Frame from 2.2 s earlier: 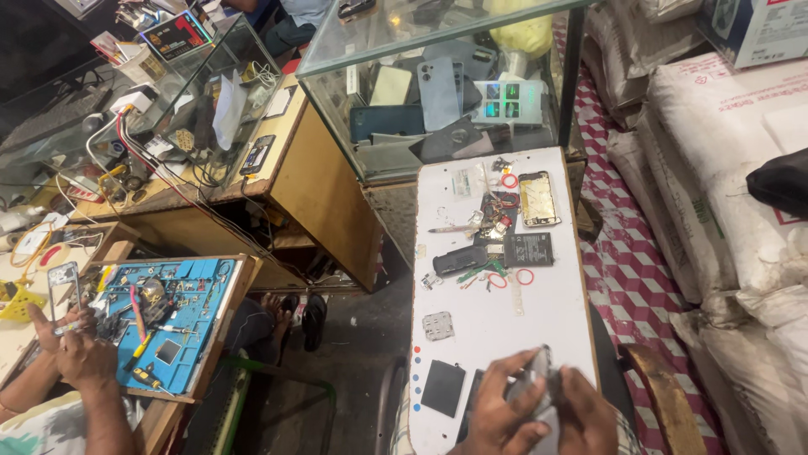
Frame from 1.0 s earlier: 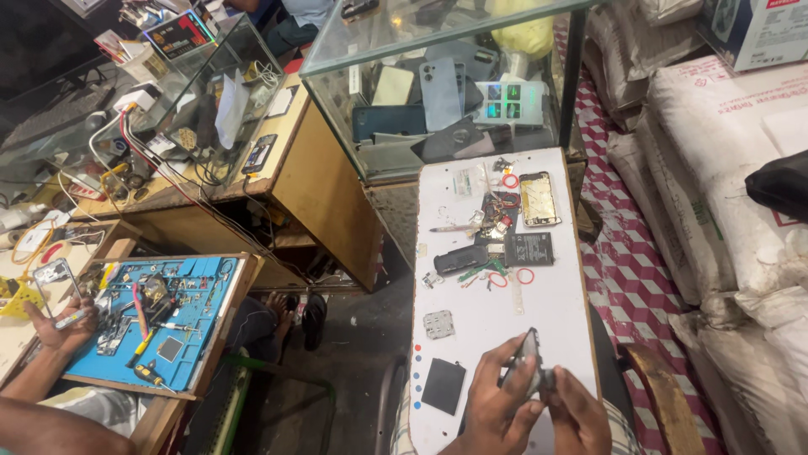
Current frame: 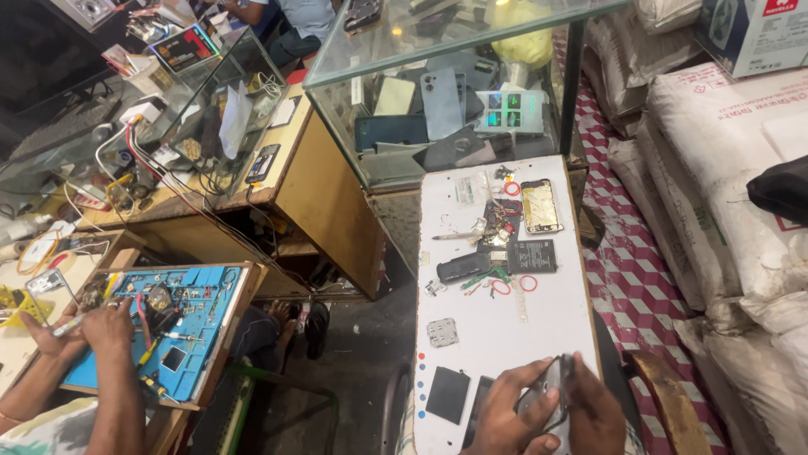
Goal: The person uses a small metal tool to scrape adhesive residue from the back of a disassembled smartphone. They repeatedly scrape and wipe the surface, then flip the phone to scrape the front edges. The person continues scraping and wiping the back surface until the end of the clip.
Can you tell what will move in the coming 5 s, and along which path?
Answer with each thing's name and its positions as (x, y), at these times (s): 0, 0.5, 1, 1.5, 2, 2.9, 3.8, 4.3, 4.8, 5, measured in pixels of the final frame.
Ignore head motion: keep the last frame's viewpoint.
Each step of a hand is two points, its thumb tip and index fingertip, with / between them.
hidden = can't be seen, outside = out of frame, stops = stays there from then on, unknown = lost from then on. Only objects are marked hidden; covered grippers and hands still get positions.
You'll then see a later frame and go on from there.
disassembled smartphone: (549, 392) (541, 383) (535, 373) (536, 386) (539, 391) (541, 396) (543, 395) (537, 391) (537, 387) (542, 386)
small metal scraping tool: (556, 382) (551, 390) (546, 399) (552, 381) (553, 402) hidden hidden (552, 393) (551, 405) (557, 389)
left hand: (560, 437)/(559, 390) (541, 432)/(542, 382) (538, 412)/(539, 366) (538, 435)/(537, 384) (544, 438)/(539, 387) (550, 445)/(548, 398) (553, 448)/(551, 396) (544, 440)/(540, 392) (542, 430)/(538, 383) (548, 436)/(547, 386)
right hand: (569, 396)/(573, 362) (559, 405)/(557, 379) (556, 416)/(561, 394) (561, 399)/(555, 369) (551, 415)/(558, 397) (565, 403)/(561, 371) (563, 402)/(563, 368) (559, 407)/(560, 383) stops

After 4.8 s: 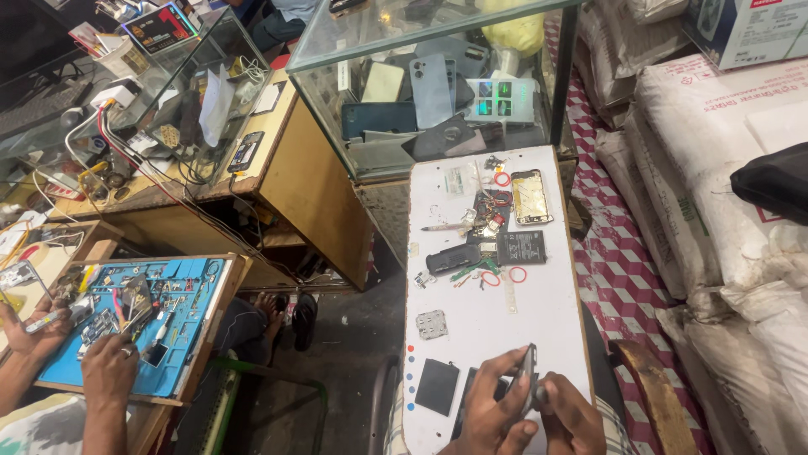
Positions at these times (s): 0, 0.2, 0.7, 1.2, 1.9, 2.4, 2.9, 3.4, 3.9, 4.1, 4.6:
small metal scraping tool: (540, 394) (546, 378) (549, 372) (536, 387) (547, 362) (542, 383) (536, 383) (549, 370) (547, 373) (546, 375) (541, 379)
left hand: (532, 421)/(527, 374) (538, 426)/(537, 377) (539, 433)/(539, 387) (526, 417)/(525, 369) (531, 417)/(534, 369) (533, 415)/(534, 366) (525, 400)/(528, 354) (539, 420)/(539, 378) (548, 423)/(548, 380) (537, 413)/(538, 367) (531, 412)/(535, 366)
right hand: (546, 395)/(555, 373) (550, 396)/(552, 370) (551, 399)/(553, 370) (542, 392)/(543, 365) (550, 383)/(548, 355) (547, 389)/(550, 362) (543, 386)/(540, 357) (551, 388)/(551, 361) (557, 396)/(557, 368) (552, 393)/(550, 366) (550, 390)/(552, 363)

